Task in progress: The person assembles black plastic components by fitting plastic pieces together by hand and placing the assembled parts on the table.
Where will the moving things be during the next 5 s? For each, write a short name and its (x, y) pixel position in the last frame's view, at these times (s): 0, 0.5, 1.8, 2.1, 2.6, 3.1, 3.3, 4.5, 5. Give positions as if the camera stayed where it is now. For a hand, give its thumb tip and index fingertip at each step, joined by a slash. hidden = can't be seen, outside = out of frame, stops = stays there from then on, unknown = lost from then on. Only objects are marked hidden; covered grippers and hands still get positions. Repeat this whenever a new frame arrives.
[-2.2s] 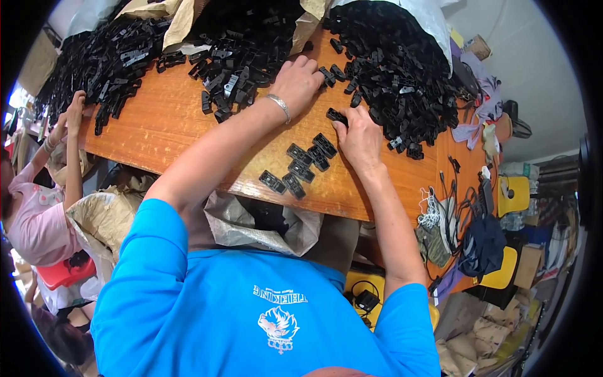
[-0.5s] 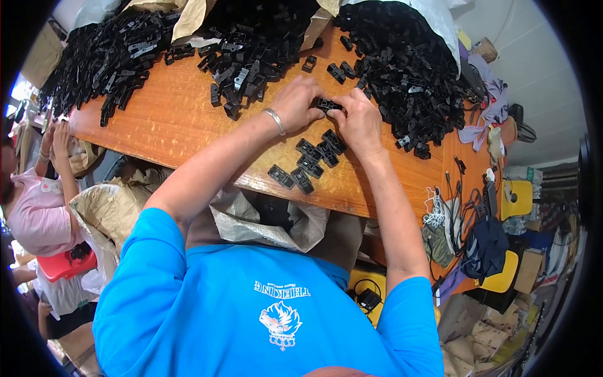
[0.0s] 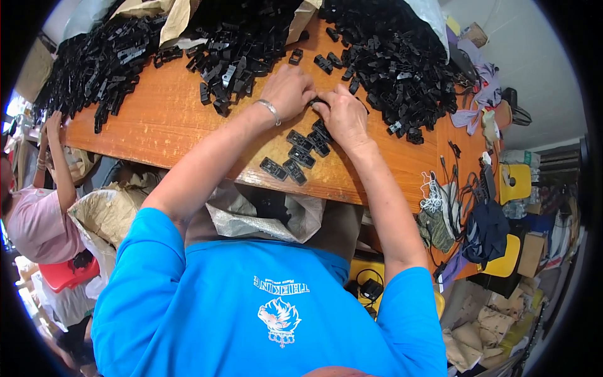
black plastic buckle insert: (318, 101) (312, 121) stops
black plastic buckle insert: hidden (360, 104) (350, 117) (349, 117) (332, 94) (319, 96) (320, 99) (319, 117) (319, 117)
black plastic buckle frame: (296, 57) hidden (324, 88) (325, 97) (318, 96) hidden hidden hidden hidden
black plastic buckle insert: hidden hidden hidden hidden hidden hidden hidden (337, 94) (322, 107)
left hand: (312, 95)/(307, 93) (303, 69)/(304, 54) (314, 92)/(315, 82) (315, 101)/(317, 92) (314, 104)/(314, 90) (316, 103)/(314, 93) (317, 99)/(313, 94) (322, 76)/(322, 75) (312, 77)/(314, 75)
right hand: (317, 108)/(321, 100) (358, 110)/(364, 100) (344, 121)/(351, 112) (343, 121)/(352, 113) (330, 103)/(334, 91) (322, 106)/(323, 92) (322, 108)/(321, 94) (351, 95)/(350, 86) (328, 104)/(330, 99)

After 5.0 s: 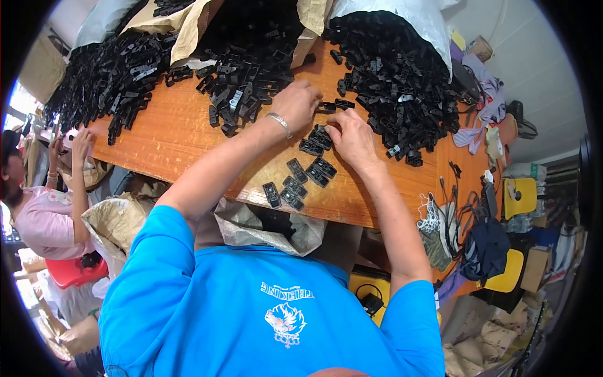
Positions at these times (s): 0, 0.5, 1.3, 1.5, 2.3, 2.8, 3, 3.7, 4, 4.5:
black plastic buckle insert: (323, 131) (330, 130) (336, 113) (335, 109) (323, 116) (319, 129) (320, 137) stops
black plastic buckle insert: (345, 104) (345, 104) (345, 104) (345, 104) (345, 104) (345, 104) (343, 105) (345, 122) stops
black plastic buckle frame: hidden hidden hidden hidden hidden hidden hidden (332, 99) (326, 112) (328, 111)
left hand: (315, 101)/(317, 98) (314, 120)/(319, 113) (325, 115)/(324, 100) (317, 116)/(314, 101) (317, 121)/(313, 111) (317, 118)/(311, 117) (322, 95)/(322, 82) (330, 109)/(329, 98) (330, 118)/(327, 110) (325, 116)/(340, 96)
right hand: (330, 127)/(332, 122) (332, 135)/(335, 127) (336, 122)/(339, 116) (338, 116)/(344, 109) (328, 122)/(331, 112) (325, 135)/(332, 128) (338, 123)/(344, 114) (342, 128)/(348, 118) stops

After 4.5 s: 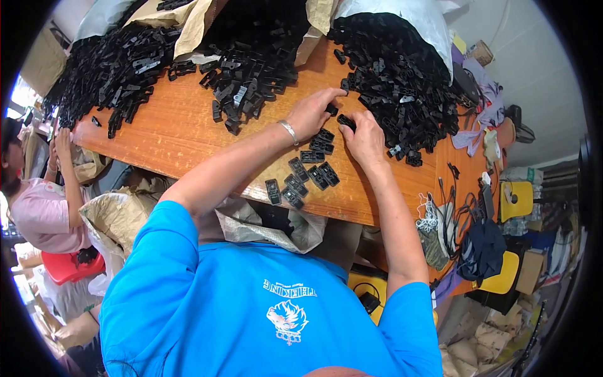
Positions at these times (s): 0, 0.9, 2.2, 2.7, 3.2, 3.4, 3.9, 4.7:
assembled black plastic buckle: (318, 178) (318, 178) (310, 199) hidden hidden hidden hidden hidden
assembled black plastic buckle: (329, 173) (329, 173) (318, 197) hidden hidden hidden hidden hidden
black plastic buckle insert: (347, 122) (327, 104) hidden hidden hidden hidden hidden hidden
black plastic buckle frame: (331, 109) (319, 103) hidden hidden hidden hidden hidden hidden
left hand: (328, 115)/(343, 95) (314, 109)/(321, 84) (310, 142)/(316, 128) (271, 188)/(278, 174) (212, 95)/(199, 76) (224, 80)/(215, 64) (246, 88)/(241, 71) (242, 91)/(240, 75)
right hand: (342, 128)/(350, 118) (325, 109)/(325, 96) (309, 147)/(315, 137) (276, 197)/(279, 187) (322, 189)/(320, 188) (327, 184)/(327, 183) (394, 152)/(396, 148) (401, 130)/(403, 126)

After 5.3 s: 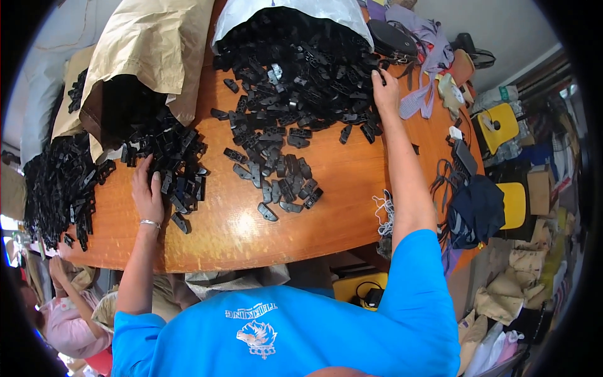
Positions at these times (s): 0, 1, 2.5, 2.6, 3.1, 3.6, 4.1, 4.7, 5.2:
black plastic buckle frame: (181, 222) (181, 222) (181, 222) (181, 222) (181, 222) (181, 222) (181, 222) (192, 224) (212, 229)
left hand: (155, 175)/(149, 158) (152, 178)/(148, 160) (151, 175)/(147, 159) (151, 175)/(147, 158) (151, 175)/(146, 158) (156, 166)/(150, 151) (158, 197)/(147, 180) (186, 224)/(185, 217) (205, 225)/(201, 223)
right hand: (371, 71)/(376, 68) (380, 65)/(382, 61) (336, 74)/(336, 71) (360, 74)/(360, 73) (350, 73)/(349, 68) (331, 139)/(330, 126) (277, 200)/(273, 193) (251, 206)/(254, 196) (255, 211)/(259, 207)

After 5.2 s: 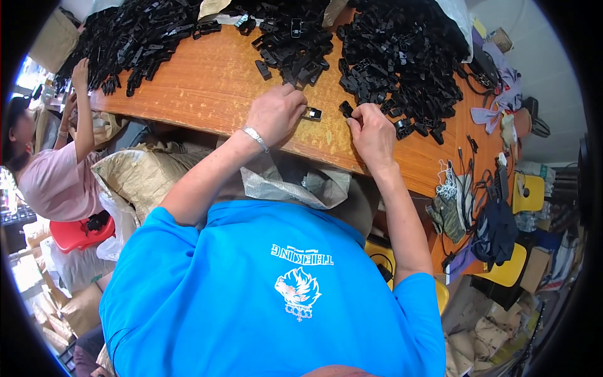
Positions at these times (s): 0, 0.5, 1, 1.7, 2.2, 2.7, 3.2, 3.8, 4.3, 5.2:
black plastic buckle insert: (347, 110) (342, 106) (321, 117) (318, 120) (322, 121) (317, 122) (315, 128) hidden hidden hidden
black plastic buckle frame: hidden hidden hidden hidden hidden hidden hidden hidden (321, 105) (321, 119)
left hand: (303, 109)/(299, 105) (301, 119)/(299, 106) (305, 125)/(304, 111) (307, 127)/(307, 116) (315, 120)/(306, 116) (315, 118)/(304, 113) (310, 120)/(302, 117) (313, 80)/(309, 71) (324, 110)/(326, 91) (315, 116)/(319, 110)
right hand: (351, 122)/(358, 118) (344, 114)/(352, 104) (324, 124)/(326, 111) (324, 127)/(325, 116) (323, 129)/(327, 118) (320, 115)/(327, 118) (318, 126)/(325, 129) (362, 98)/(360, 86) (353, 113)/(351, 109) (343, 126)/(345, 119)

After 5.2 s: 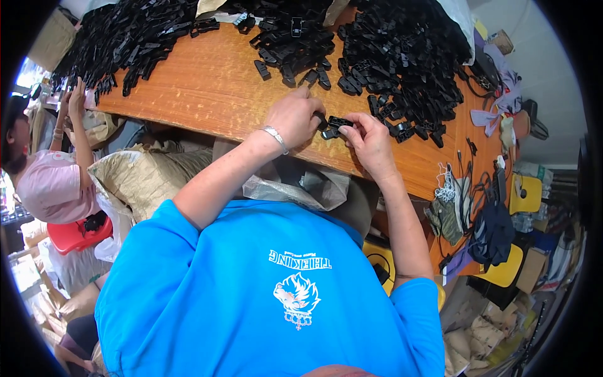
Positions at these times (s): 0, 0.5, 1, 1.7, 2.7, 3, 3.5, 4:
black plastic buckle insert: (340, 123) (343, 129) (329, 124) (318, 128) (316, 143) stops
black plastic buckle insert: hidden hidden hidden hidden (346, 110) (348, 109) (330, 107) (321, 113)
left hand: (314, 118)/(318, 111) (304, 122)/(312, 109) (304, 127)/(309, 115) (312, 121)/(305, 120) (314, 113)/(312, 105) (312, 113)/(309, 101) (308, 115)/(307, 104) (312, 108)/(308, 104)
right hand: (343, 128)/(345, 120) (343, 138)/(349, 128) (332, 129)/(338, 119) (318, 133)/(326, 124) (351, 117)/(359, 113) (343, 115)/(353, 107) (327, 115)/(332, 102) (320, 119)/(321, 106)

